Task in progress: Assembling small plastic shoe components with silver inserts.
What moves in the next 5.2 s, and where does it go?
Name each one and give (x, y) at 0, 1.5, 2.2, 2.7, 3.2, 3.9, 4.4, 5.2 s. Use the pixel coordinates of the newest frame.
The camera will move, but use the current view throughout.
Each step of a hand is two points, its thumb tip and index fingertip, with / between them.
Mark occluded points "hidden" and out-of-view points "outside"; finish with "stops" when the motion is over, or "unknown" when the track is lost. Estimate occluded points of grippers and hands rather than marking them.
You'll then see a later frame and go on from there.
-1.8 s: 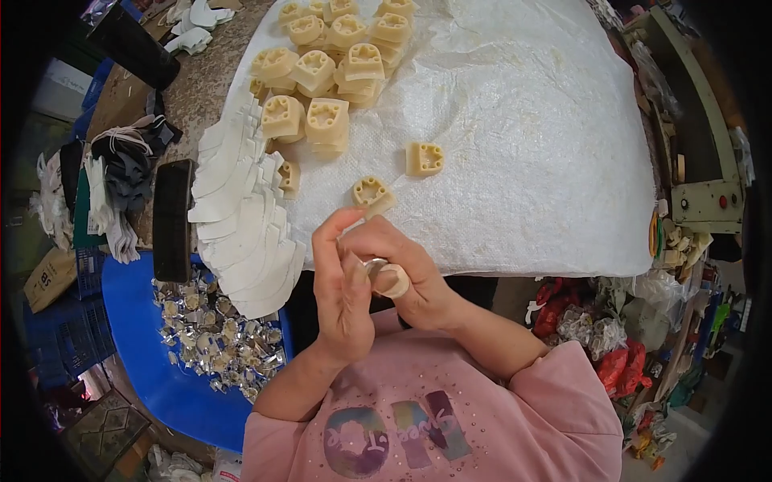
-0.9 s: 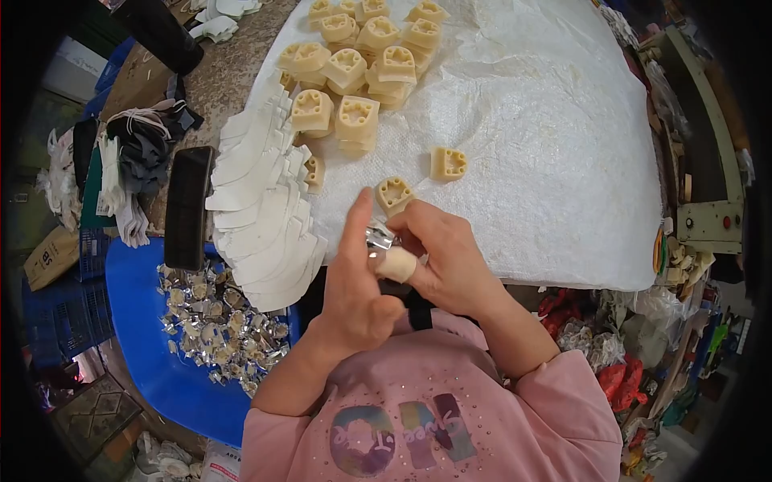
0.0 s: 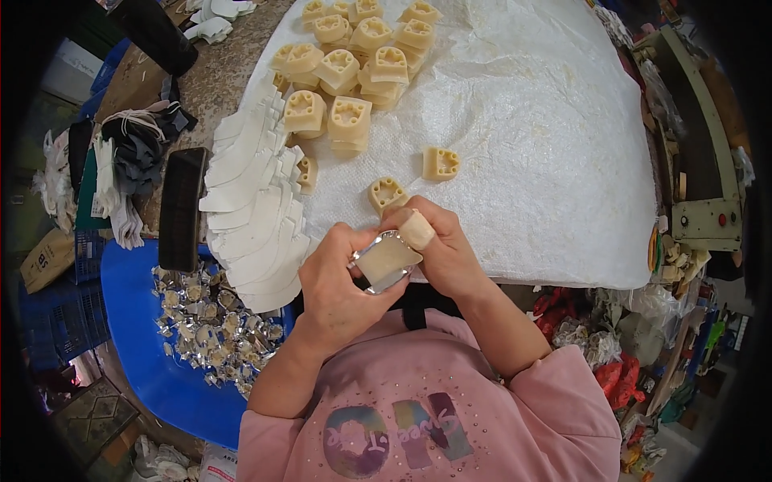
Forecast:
silver-wrapped plastic shoe heel: (385, 261) (172, 325) hidden hidden hidden hidden hidden hidden
beige plastic shoe heel: (387, 195) (387, 195) (386, 196) (385, 197) (423, 228) (383, 259) (382, 258) (375, 241)
curved white-backed silver strip: hidden hidden (274, 241) (309, 241) (341, 239) (337, 242) (339, 251) (359, 244)
left hand: (397, 264)/(370, 234) (185, 319)/(158, 314) (321, 277)/(298, 238) (279, 234)/(298, 209) (299, 226)/(332, 200) (327, 235)/(365, 213) (341, 249)/(372, 223) (351, 251)/(356, 234)
right hand: (394, 224)/(388, 238) (310, 204)/(290, 181) (327, 228)/(322, 222) (391, 219)/(381, 189) (439, 239)/(421, 216) (399, 257)/(404, 238) (394, 254)/(397, 241) (400, 263)/(390, 252)

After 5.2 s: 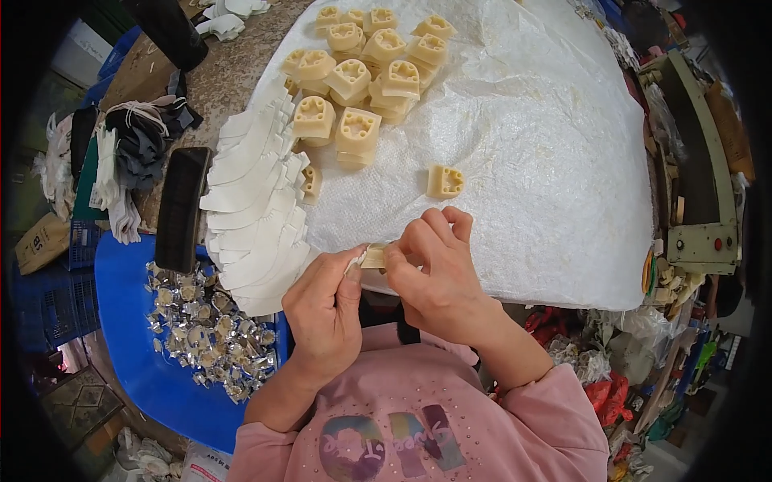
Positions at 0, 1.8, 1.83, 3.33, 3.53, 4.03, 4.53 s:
beige plastic shoe heel: (378, 257) (401, 287) (402, 286) (391, 270) (389, 267) (399, 268) (393, 281)
curved white-backed silver strip: (361, 258) (414, 269) (415, 269) (381, 253) (382, 259) (411, 272) (380, 272)
left hand: (352, 265)/(358, 247) (385, 302)/(387, 302) (387, 301)/(390, 300) (381, 270)/(373, 257) (390, 272)/(385, 261) (395, 279)/(388, 272) (383, 283)/(393, 224)
right hand: (401, 279)/(392, 268) (444, 278)/(417, 264) (444, 279)/(415, 265) (406, 268)/(393, 250) (401, 264)/(401, 251) (430, 277)/(415, 246) (392, 300)/(389, 250)

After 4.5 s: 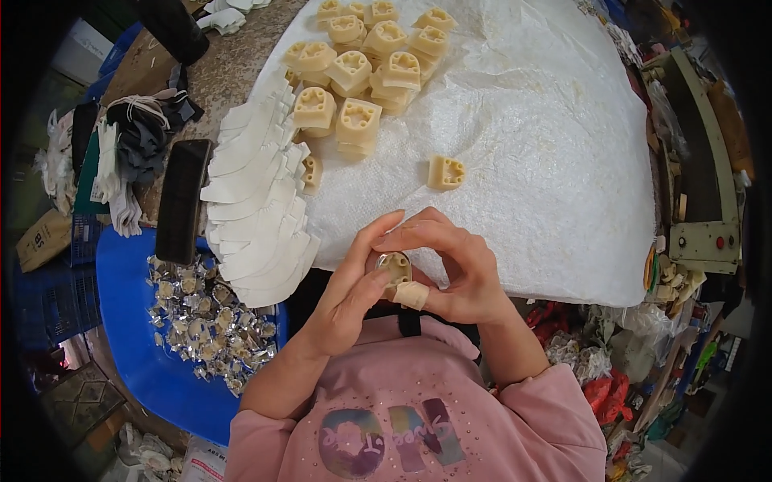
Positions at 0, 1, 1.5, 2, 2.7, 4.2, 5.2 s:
beige plastic shoe heel: (393, 271) (380, 270) (368, 246) (384, 256) (397, 272) hidden hidden
curved white-backed silver strip: (380, 261) (377, 257) (356, 231) (396, 270) (402, 248) hidden hidden
left hand: (383, 273)/(393, 214) (362, 266)/(353, 212) (363, 274)/(340, 198) (408, 284)/(389, 227) (406, 281)/(385, 246) (242, 295)/(209, 265) (260, 282)/(253, 273)
right hand: (392, 291)/(389, 239) (386, 275)/(364, 239) (398, 249)/(397, 207) (403, 264)/(401, 241) (419, 243)/(401, 240) (301, 244)/(271, 229) (269, 277)/(263, 268)

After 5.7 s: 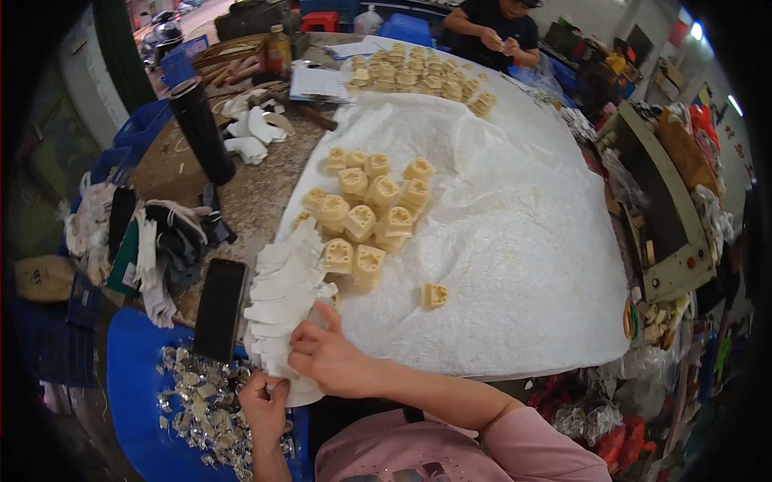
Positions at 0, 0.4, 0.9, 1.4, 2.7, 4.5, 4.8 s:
beige plastic shoe heel: (434, 295) (434, 295) (434, 295) (434, 295) (434, 295) (410, 358) (404, 357)
curved white-backed silver strip: hidden (292, 351) (288, 360) (295, 321) (367, 352) (369, 347) (370, 353)
left hand: (286, 382)/(281, 379) (282, 381)/(281, 378) (291, 381)/(283, 374) (283, 378)/(278, 368) (329, 394)/(321, 368) (379, 353)/(401, 334) (381, 358)/(394, 337)
right hand: (314, 369)/(304, 368) (317, 357)/(302, 355) (318, 364)/(294, 359) (344, 309)/(338, 304) (383, 357)/(379, 345) (415, 354)/(420, 343) (411, 355)/(416, 344)

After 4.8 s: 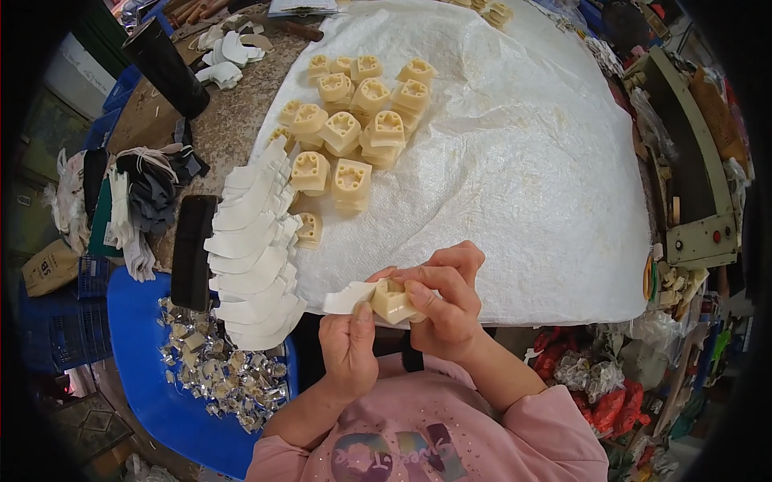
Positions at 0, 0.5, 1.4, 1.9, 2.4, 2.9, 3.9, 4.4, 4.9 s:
beige plastic shoe heel: (393, 301) (387, 287) (401, 314) (353, 283) (395, 308) (387, 300) (391, 295) (396, 297) (386, 315)
curved white-backed silver strip: (351, 296) (366, 290) (378, 285) (384, 282) (406, 297) (394, 307) (389, 283) (407, 299) (372, 306)
left hand: (363, 304)/(383, 275) (360, 296)/(368, 285) (401, 307)/(390, 306) (356, 299)/(354, 297) (384, 321)/(384, 318) (377, 311)/(374, 310) (388, 299)/(382, 292) (394, 307)/(386, 302) (379, 313)/(383, 260)
right hand: (403, 298)/(405, 288) (412, 306)/(399, 292) (414, 320)/(401, 313) (398, 312)/(402, 294) (432, 302)/(408, 289) (406, 304)/(391, 289) (398, 293)/(394, 280) (413, 302)/(406, 284) (390, 331)/(382, 284)

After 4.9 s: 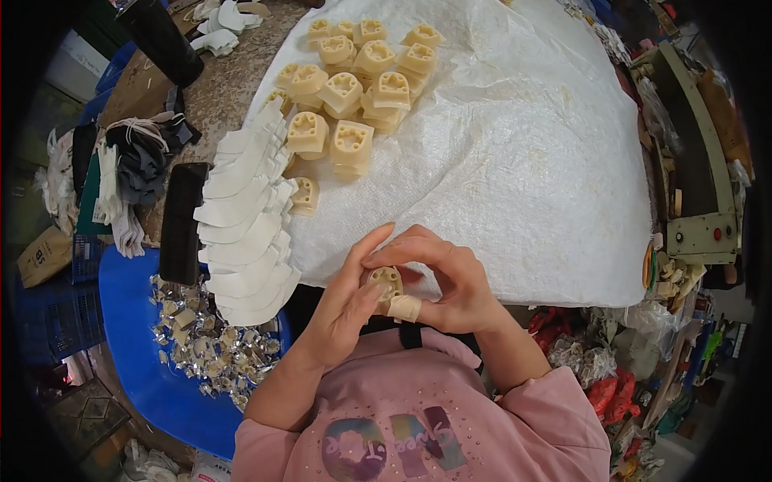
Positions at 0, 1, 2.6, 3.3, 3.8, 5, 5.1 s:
beige plastic shoe heel: (385, 287) (377, 278) (387, 288) (383, 281) (202, 317) hidden hidden
curved white-backed silver strip: (370, 277) (375, 266) (392, 266) (386, 257) (206, 303) hidden hidden
curved white-backed silver strip: hidden hidden hidden hidden hidden (275, 264) (263, 247)
left hand: (378, 285)/(382, 228) (364, 273)/(360, 231) (398, 294)/(378, 261) (401, 274)/(366, 261) (215, 317)/(183, 308) (272, 257)/(309, 231) (258, 247)/(295, 219)
right hand: (389, 304)/(381, 253) (379, 285)/(359, 257) (407, 260)/(391, 260) (397, 260)/(381, 249) (320, 244)/(305, 220) (362, 252)/(359, 242) (373, 190)/(371, 159)

